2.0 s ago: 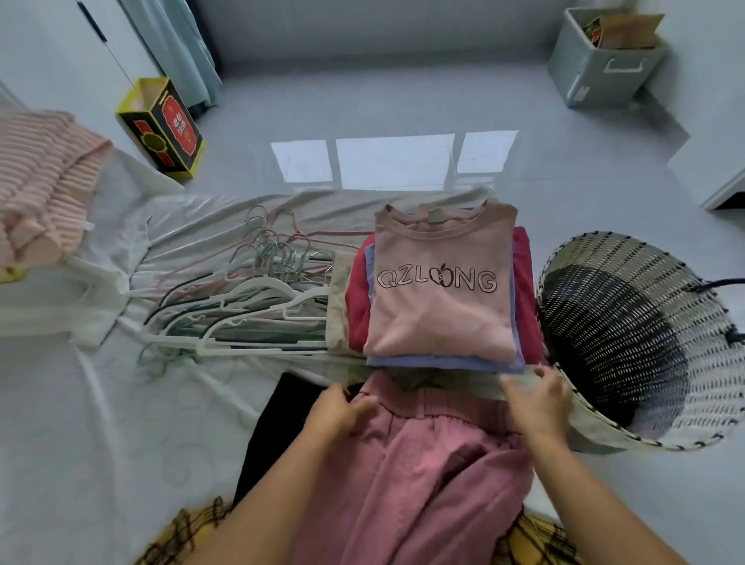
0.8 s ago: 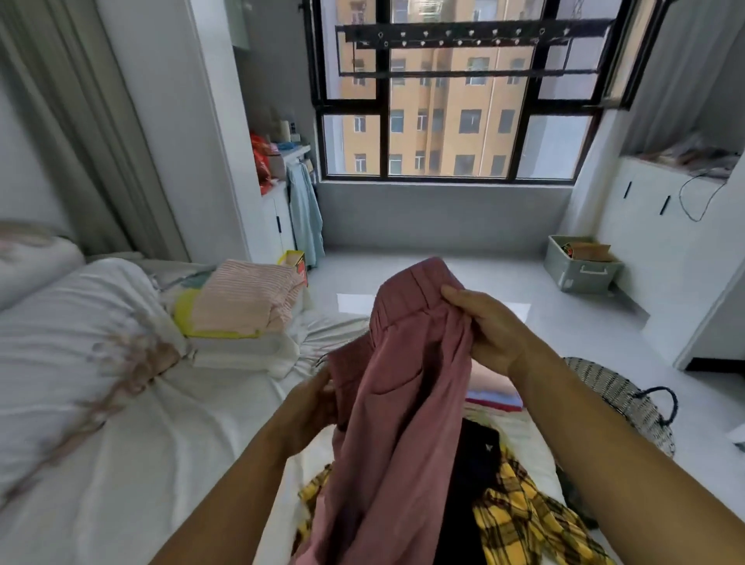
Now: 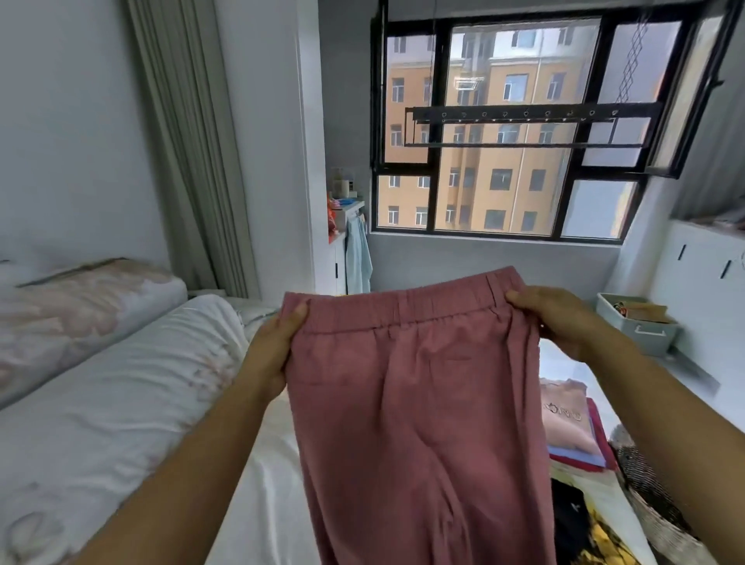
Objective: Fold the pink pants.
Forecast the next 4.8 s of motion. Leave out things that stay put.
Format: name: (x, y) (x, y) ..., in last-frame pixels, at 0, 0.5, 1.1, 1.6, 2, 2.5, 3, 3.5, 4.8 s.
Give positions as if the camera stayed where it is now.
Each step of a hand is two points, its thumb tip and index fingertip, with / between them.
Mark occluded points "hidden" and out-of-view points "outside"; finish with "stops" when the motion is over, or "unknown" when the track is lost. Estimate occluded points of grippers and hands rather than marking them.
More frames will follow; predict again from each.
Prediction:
pink pants: (421, 431) (334, 406) (295, 358) (297, 325) (318, 319) (316, 300) (289, 283) (294, 298) (291, 355)
left hand: (309, 302)/(320, 301) (264, 264)/(266, 266) (231, 217)/(232, 229) (308, 210)/(312, 184) (275, 228)/(262, 219) (287, 182)/(281, 177) (253, 266)/(256, 261) (260, 314)/(268, 312) (257, 317)/(253, 314)
right hand: (505, 292)/(499, 298) (412, 278)/(433, 274) (363, 238)/(366, 235) (318, 179)/(307, 195) (338, 182)/(332, 182) (343, 145)/(339, 157) (311, 160)/(313, 161) (328, 227)/(332, 246) (331, 311)/(333, 311)

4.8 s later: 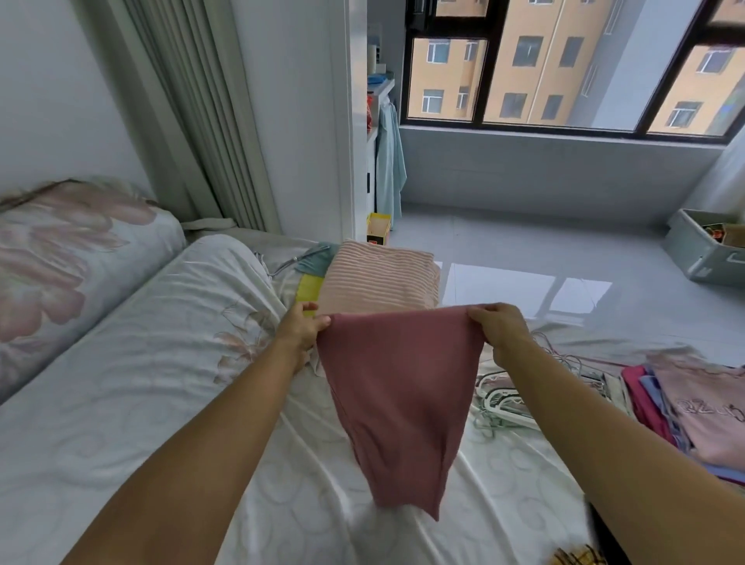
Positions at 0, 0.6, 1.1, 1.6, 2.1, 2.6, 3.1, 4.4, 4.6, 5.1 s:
pink pants: (402, 390) (399, 373) outside (395, 493) (381, 473) (387, 487) (468, 525) outside outside outside
left hand: (328, 317)/(316, 306) (297, 372)/(295, 350) outside (346, 464)/(327, 445) (372, 467)/(342, 457) (364, 509)/(336, 506) (427, 538)/(406, 539) (744, 387)/(681, 378) (732, 429)/(704, 406) (697, 416)/(679, 407)
right hand: (468, 310)/(466, 307) (479, 355)/(479, 366) outside (431, 446)/(438, 434) (398, 468)/(418, 449) (424, 496)/(439, 500) (489, 538)/(484, 557) outside outside (740, 429)/(731, 414)

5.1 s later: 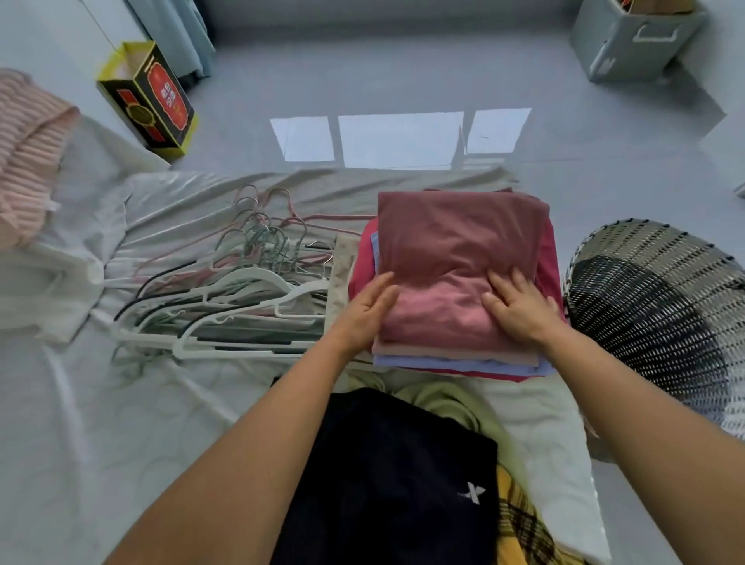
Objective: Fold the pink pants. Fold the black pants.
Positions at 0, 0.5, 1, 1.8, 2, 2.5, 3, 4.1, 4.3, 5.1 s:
pink pants: (456, 270) (480, 285) stops
black pants: (390, 483) (385, 480) (297, 505) hidden hidden hidden hidden hidden hidden outside
left hand: (396, 290)/(394, 276) (291, 427)/(274, 430) outside/(68, 447) unknown
right hand: (481, 291)/(486, 268) (467, 462)/(483, 466) (464, 508)/(436, 479) unknown

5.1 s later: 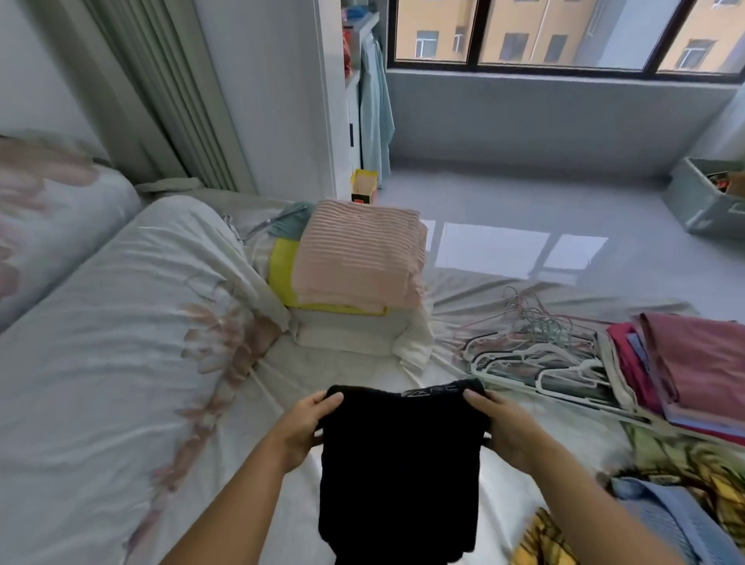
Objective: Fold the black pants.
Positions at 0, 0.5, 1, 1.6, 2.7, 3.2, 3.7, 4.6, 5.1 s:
black pants: (402, 472) (404, 413) (433, 486) (407, 431) (375, 499) (374, 418) (371, 416) (493, 477) outside
left hand: (344, 396)/(353, 403) (353, 372)/(353, 353) (380, 446)/(369, 416) (338, 304)/(315, 292) outside (359, 426)/(347, 402) (365, 440)/(348, 418) (412, 462)/(408, 456) (686, 492)/(672, 488)
right hand: (460, 402)/(452, 404) (456, 360)/(448, 358) (485, 404)/(479, 411) (464, 321)/(469, 319) outside (402, 398)/(413, 379) (387, 435)/(403, 410) (496, 491)/(492, 485) outside/(740, 552)

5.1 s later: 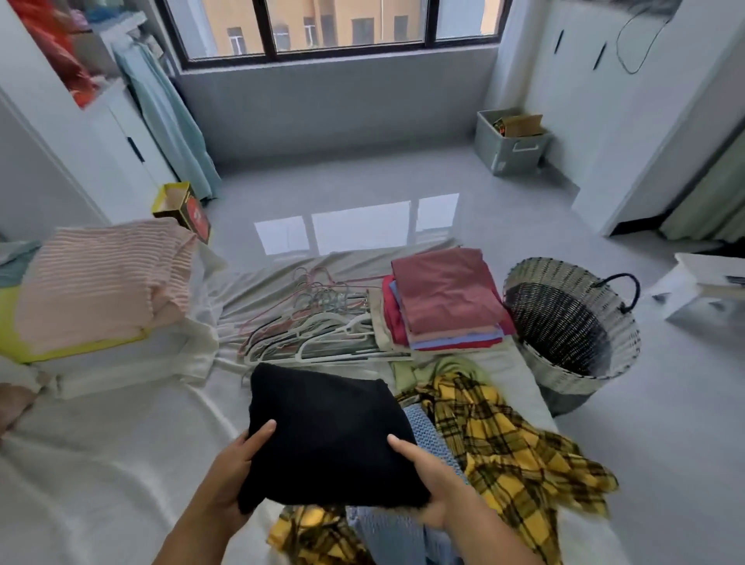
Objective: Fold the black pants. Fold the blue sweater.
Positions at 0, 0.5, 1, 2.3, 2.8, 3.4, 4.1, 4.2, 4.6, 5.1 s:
black pants: (329, 440) (452, 230) (448, 287) (443, 278) stops
blue knit sweater: (402, 530) (402, 530) (402, 530) (406, 449) (372, 451) outside outside outside outside outside
left hand: (282, 422)/(295, 420) (406, 247)/(408, 246) (419, 314)/(410, 305) (317, 403)/(323, 409) (270, 374)/(271, 379) (170, 442)/(152, 457) outside outside outside outside
right hand: (380, 439)/(374, 449) (490, 238)/(489, 239) (479, 298)/(484, 290) (462, 399)/(458, 398) (476, 356)/(470, 347) (520, 339)/(511, 324) (300, 335)/(300, 323) (244, 324)/(249, 313) (51, 227)/(62, 219) (133, 417)/(126, 416)

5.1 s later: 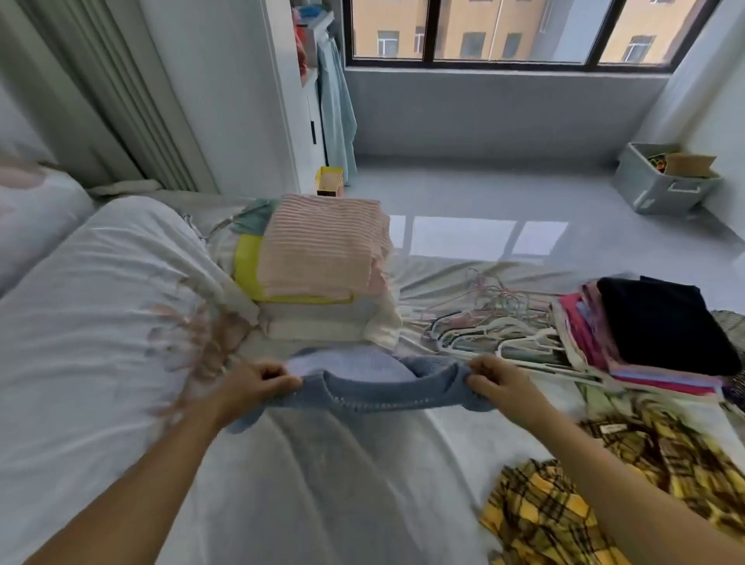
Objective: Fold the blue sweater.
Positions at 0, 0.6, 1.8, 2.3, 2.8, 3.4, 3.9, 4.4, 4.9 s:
blue knit sweater: (367, 384) (370, 475) (370, 482) (367, 472) (377, 478) (377, 474) (364, 474) (367, 475) (368, 479)
left hand: (302, 382)/(288, 398) outside (214, 520)/(214, 517) (327, 527)/(336, 511) outside (405, 528)/(391, 503) (369, 513)/(349, 510) (345, 542)/(335, 545) (327, 445)/(324, 448)
right hand: (472, 381)/(463, 379) (441, 544)/(436, 539) (539, 500)/(535, 488) (437, 516)/(423, 494) (387, 551)/(388, 550) (414, 396)/(416, 401) (378, 398)/(391, 383) (386, 557)/(389, 526) (365, 537)/(371, 508)

